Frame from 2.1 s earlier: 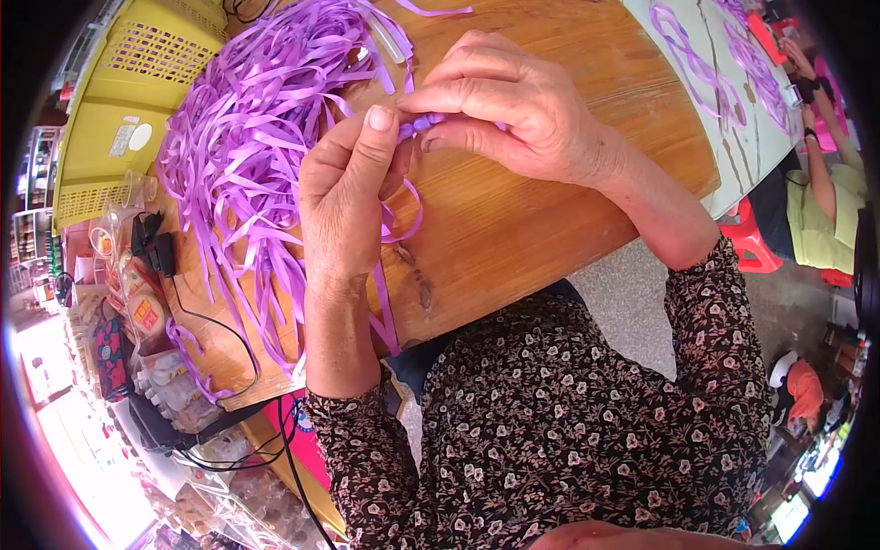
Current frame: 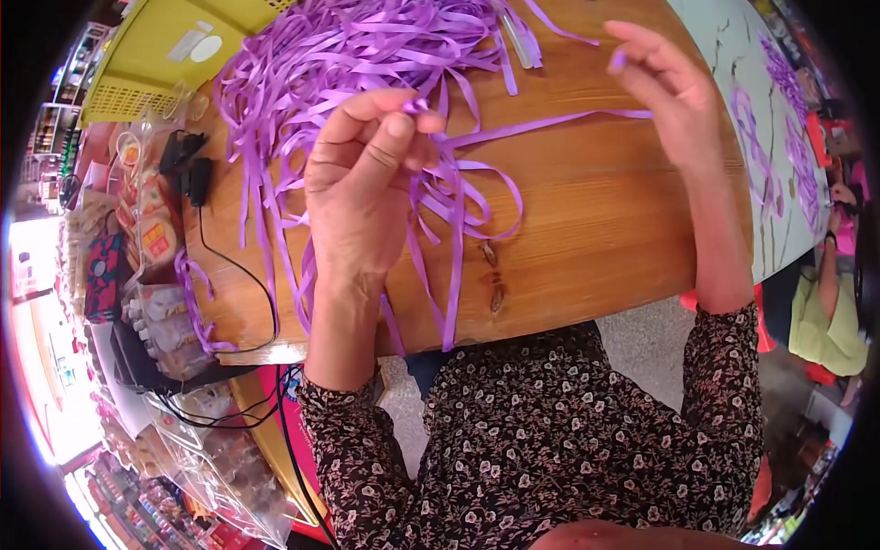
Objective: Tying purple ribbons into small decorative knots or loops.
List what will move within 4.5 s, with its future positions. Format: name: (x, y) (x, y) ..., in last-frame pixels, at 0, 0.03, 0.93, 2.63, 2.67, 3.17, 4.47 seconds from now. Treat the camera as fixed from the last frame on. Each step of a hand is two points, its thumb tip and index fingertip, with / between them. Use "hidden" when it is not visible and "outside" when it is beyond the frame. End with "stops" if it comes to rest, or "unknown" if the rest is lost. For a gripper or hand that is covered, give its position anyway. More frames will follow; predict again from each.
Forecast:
purple satin ribbon: (529, 125) (531, 124) (574, 159) (534, 119) (535, 118) (528, 118) (539, 154)
left hand: (397, 121)/(401, 94) (405, 123)/(410, 97) (547, 159)/(558, 152) (522, 153)/(525, 139) (524, 154)/(526, 140) (523, 153)/(530, 145) (545, 172)/(538, 149)
right hand: (629, 65)/(615, 28) (621, 72)/(608, 36) (572, 177)/(564, 137) (581, 142)/(570, 109) (584, 135)/(571, 111) (575, 143)/(559, 116) (555, 170)/(533, 126)

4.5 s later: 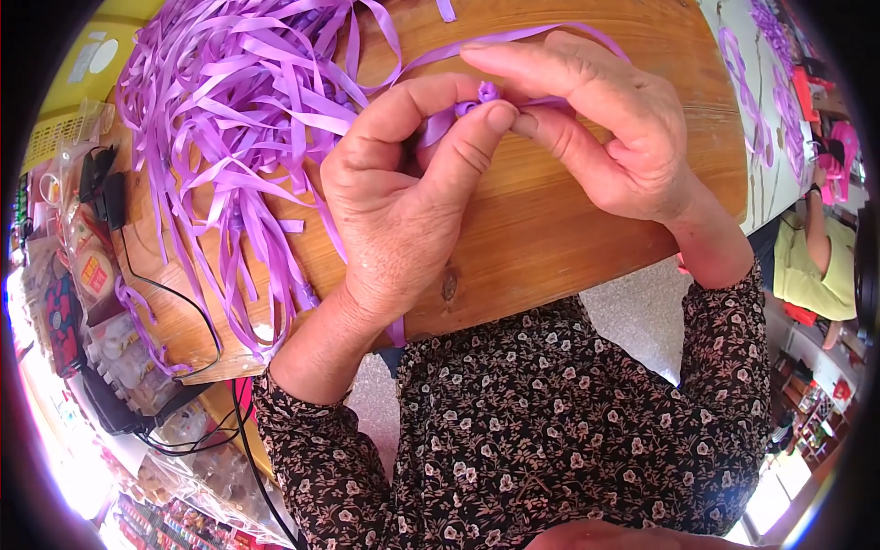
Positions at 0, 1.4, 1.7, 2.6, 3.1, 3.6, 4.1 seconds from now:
purple satin ribbon: (487, 94) (504, 73) (504, 75) (496, 102) stops
left hand: (498, 117)/(485, 85) (461, 100)/(470, 54) (463, 104)/(467, 69) (480, 117)/(474, 100) stops
right hand: (513, 114)/(472, 52) (561, 87)/(546, 39) (558, 87)/(543, 38) (554, 105)/(540, 64) (565, 106)/(546, 64) (555, 100)/(540, 64) (533, 105)/(508, 79)

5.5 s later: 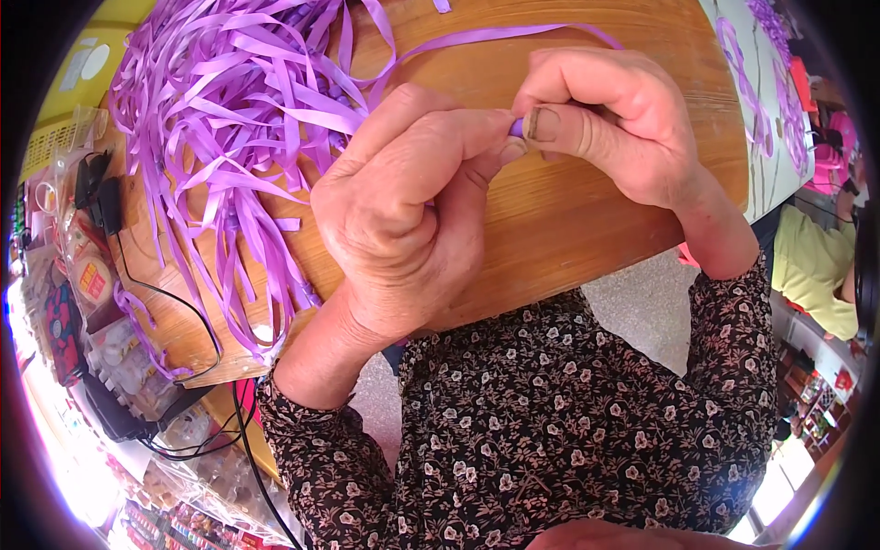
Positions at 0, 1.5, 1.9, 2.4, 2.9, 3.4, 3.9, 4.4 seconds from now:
purple satin ribbon: (517, 126) (597, 35) (621, 56) (613, 58) (628, 66) (736, 110) (792, 91) hidden
left hand: (496, 137)/(503, 123) (448, 130)/(461, 122) (404, 103)/(415, 104) (392, 95)/(405, 81) (451, 123)/(455, 81) (308, 64)/(302, 27) (371, 64)/(377, 36) (422, 85)/(422, 84)
right hand: (528, 132)/(533, 127) (504, 134)/(529, 123) (473, 133)/(479, 96) (448, 112)/(456, 91) (455, 130)/(459, 123) (778, 73)/(757, 43) unknown

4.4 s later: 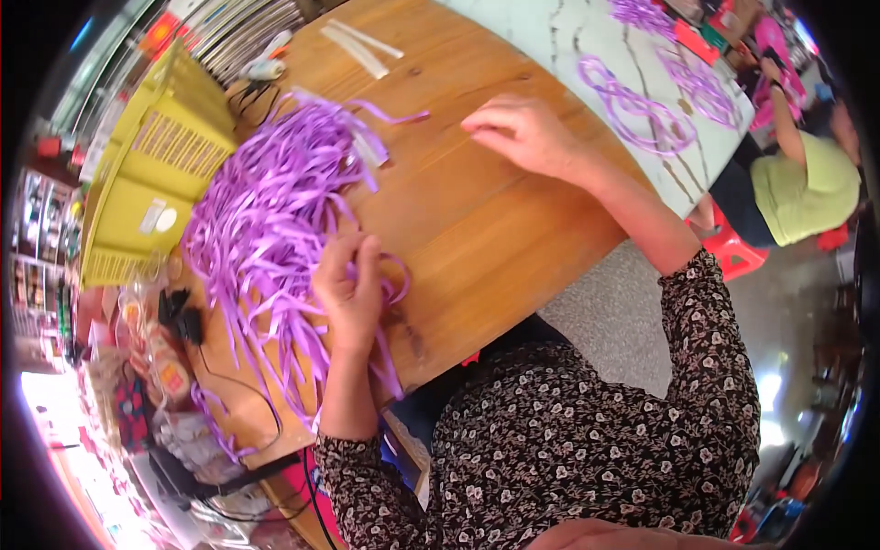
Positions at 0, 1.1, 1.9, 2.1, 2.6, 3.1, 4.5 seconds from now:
purple satin ribbon: hidden hidden (292, 166) (280, 124) (383, 212) (355, 196) (390, 232)
left hand: (370, 240)/(370, 239) (457, 272)/(435, 281) (438, 254)/(423, 258) (423, 254)/(405, 247) (407, 252)/(368, 214) (295, 230)/(305, 232) (380, 235)/(384, 237)
right hand: (481, 134)/(474, 124) (298, 173)/(298, 161) (303, 163)/(304, 154) (299, 121)/(292, 122) (364, 181)/(348, 182) (418, 165)/(408, 165) (416, 233)/(390, 218)

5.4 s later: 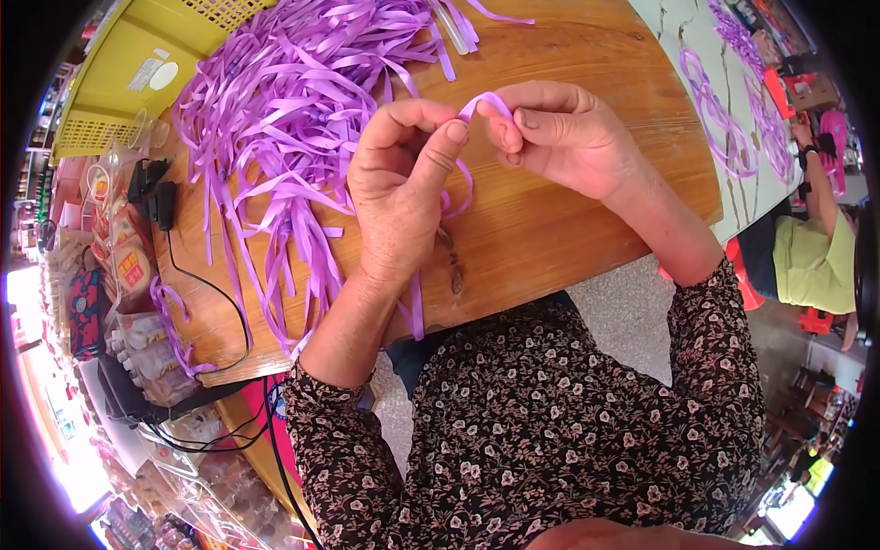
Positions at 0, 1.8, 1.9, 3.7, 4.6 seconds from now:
purple satin ribbon: (481, 100) (476, 146) (478, 146) (473, 133) (484, 132)
left hand: (459, 130)/(452, 117) (474, 144)/(475, 141) (477, 145)/(476, 141) (467, 146)/(477, 130) (470, 145)/(477, 130)
right hand: (525, 120)/(482, 105) (507, 140)/(496, 109) (507, 133)/(498, 107) (508, 127)/(496, 106) (507, 145)/(511, 132)

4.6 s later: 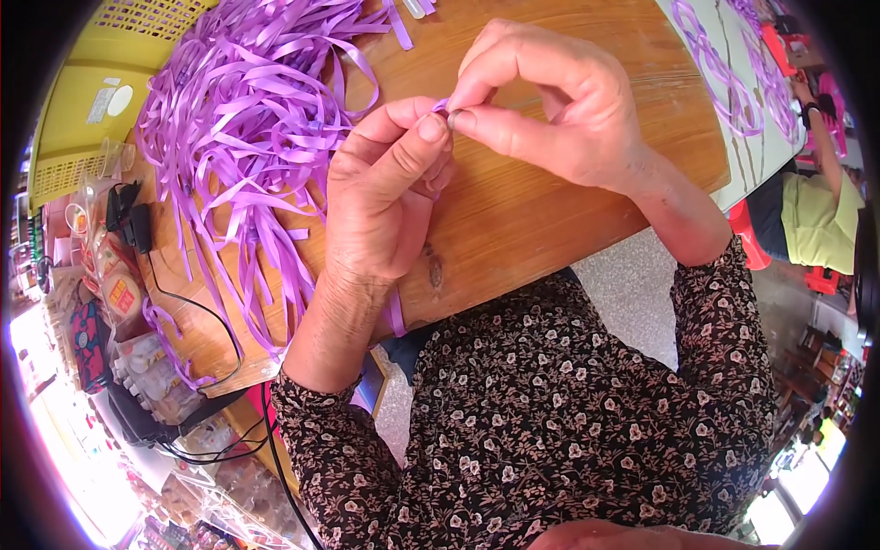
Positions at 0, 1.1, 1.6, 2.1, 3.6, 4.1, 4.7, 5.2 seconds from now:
purple satin ribbon: (441, 107) (437, 163) (433, 133) (431, 124) (473, 2) (337, 186) (371, 95) (442, 100)
left hand: (427, 124)/(435, 105) (432, 134)/(448, 127) (403, 131)/(412, 136) (406, 117)/(412, 117) (380, 104)/(371, 97) (252, 110)/(282, 81) (177, 137)/(192, 117) (418, 100)/(404, 57)
right hand: (470, 120)/(472, 104) (461, 143)/(443, 118) (461, 127)/(478, 113) (464, 126)/(463, 110) outside (403, 115)/(369, 71) (472, 93)/(450, 91) (459, 100)/(432, 85)

